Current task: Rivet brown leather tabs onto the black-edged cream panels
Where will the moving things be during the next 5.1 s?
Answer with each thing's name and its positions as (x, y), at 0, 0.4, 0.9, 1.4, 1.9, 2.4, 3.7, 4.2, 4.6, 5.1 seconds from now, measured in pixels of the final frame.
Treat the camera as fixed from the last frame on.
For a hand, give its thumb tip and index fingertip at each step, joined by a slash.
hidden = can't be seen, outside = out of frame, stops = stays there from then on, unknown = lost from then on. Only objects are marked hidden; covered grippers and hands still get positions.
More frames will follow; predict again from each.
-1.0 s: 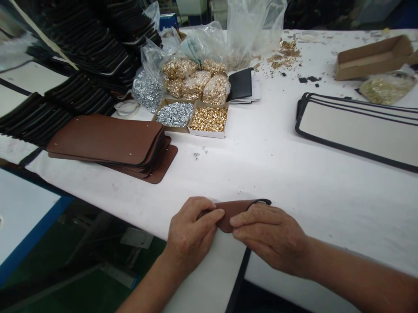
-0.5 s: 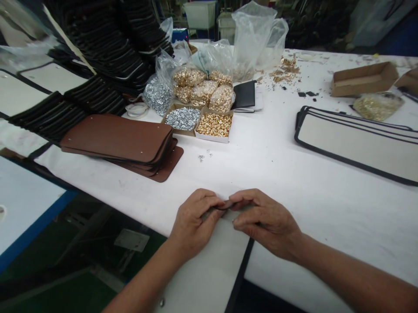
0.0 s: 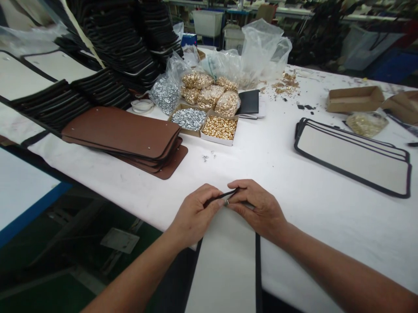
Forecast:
black-edged cream panel with brown leather back: (226, 261) (226, 263) (227, 261) (230, 260) (232, 258) (235, 258) (129, 129) (127, 132) (122, 132) (115, 132)
left hand: (224, 199)/(228, 203) (222, 198)/(228, 202) (223, 198)/(228, 203) (224, 200)/(229, 200) (227, 201)/(231, 205) (227, 202)/(233, 206) (99, 137)/(122, 127) (85, 138)/(102, 117) (83, 140)/(93, 113) (108, 157)/(103, 136)
right hand: (232, 202)/(229, 204) (232, 203)/(228, 205) (231, 201)/(230, 204) (231, 200)/(229, 196) (233, 200)/(229, 197) (233, 199)/(230, 198) (257, 178)/(250, 185) (252, 182)/(247, 189) (250, 185)/(245, 192) (247, 186)/(243, 194)

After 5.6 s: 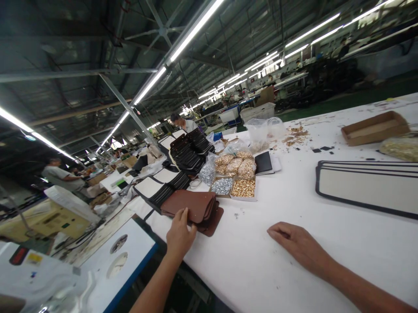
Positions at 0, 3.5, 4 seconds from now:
black-edged cream panel with brown leather back: (371, 190) (289, 276) (305, 277)
left hand: (190, 223)/(187, 208) (253, 263)/(252, 257) (243, 255)/(246, 252)
right hand: (270, 230)/(269, 238) (256, 259)/(256, 262) (254, 256)/(249, 261)

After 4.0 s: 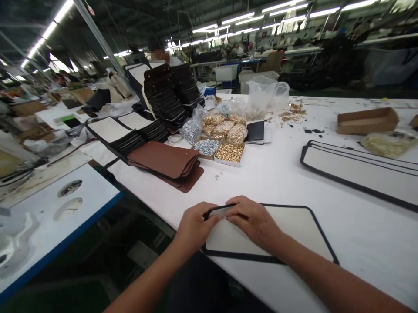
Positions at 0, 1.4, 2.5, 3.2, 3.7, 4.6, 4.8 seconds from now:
black-edged cream panel with brown leather back: (268, 233) (263, 221) (261, 217) (263, 225) (266, 227) (224, 251) (211, 253)
left hand: (219, 215)/(222, 212) (212, 220)/(218, 217) (215, 212)/(219, 215) (214, 218)/(218, 216) (219, 226)/(219, 222) (178, 222)/(185, 222) (172, 215)/(178, 213)
right hand: (231, 216)/(225, 220) (224, 220)/(219, 222) (220, 215)/(220, 217) (220, 216)/(219, 217) (227, 195)/(229, 197) (217, 178)/(217, 179) (224, 181)/(227, 184)

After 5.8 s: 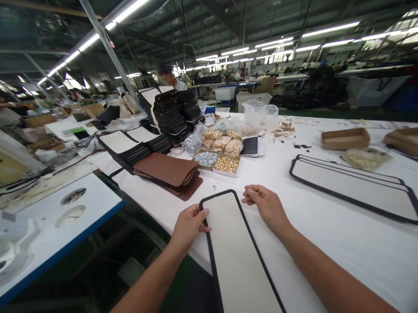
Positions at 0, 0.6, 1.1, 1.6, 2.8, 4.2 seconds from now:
black-edged cream panel with brown leather back: (237, 256) (244, 265) (243, 270) (242, 263) (230, 259) (226, 263)
left hand: (211, 209)/(210, 212) (218, 215)/(218, 216) (219, 235)/(223, 227) (218, 235)/(226, 230) (215, 218)/(221, 219) (214, 218)/(219, 223)
right hand: (247, 189)/(244, 189) (228, 217)/(224, 219) (242, 245)/(237, 249) (243, 247)/(237, 250) (221, 224)/(218, 226) (220, 224)/(218, 226)

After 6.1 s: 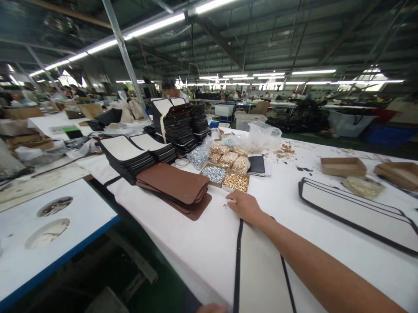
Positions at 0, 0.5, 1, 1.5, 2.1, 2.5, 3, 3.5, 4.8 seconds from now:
black-edged cream panel with brown leather back: hidden hidden (255, 268) (296, 256) (299, 256) (296, 253) (288, 248) (283, 249) (282, 248)
right hand: (229, 201)/(227, 199) (231, 197)/(229, 201) (253, 246)/(246, 242) (259, 240)/(256, 244) (270, 278)/(262, 277) (267, 274)/(261, 272) (261, 263)/(257, 266) (254, 254)/(253, 255) (248, 252)/(250, 240)

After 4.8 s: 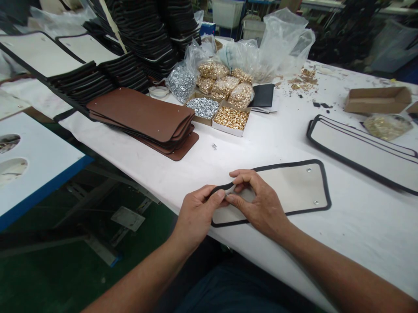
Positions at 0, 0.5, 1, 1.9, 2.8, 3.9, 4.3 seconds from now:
black-edged cream panel with brown leather back: (271, 192) (271, 194) (279, 197) (244, 219) (232, 221) (230, 241) (228, 235)
left hand: (226, 190)/(229, 197) (226, 195)/(230, 193) (227, 200)/(226, 187) (189, 215)/(193, 209) (174, 202)/(175, 196) (220, 204)/(231, 200) (216, 206)/(234, 203)
right hand: (230, 195)/(233, 183) (231, 193)/(229, 194) (237, 184)/(235, 184) (213, 149)/(211, 149) (218, 145)/(218, 149) (252, 220)/(249, 222) (251, 217)/(247, 217)

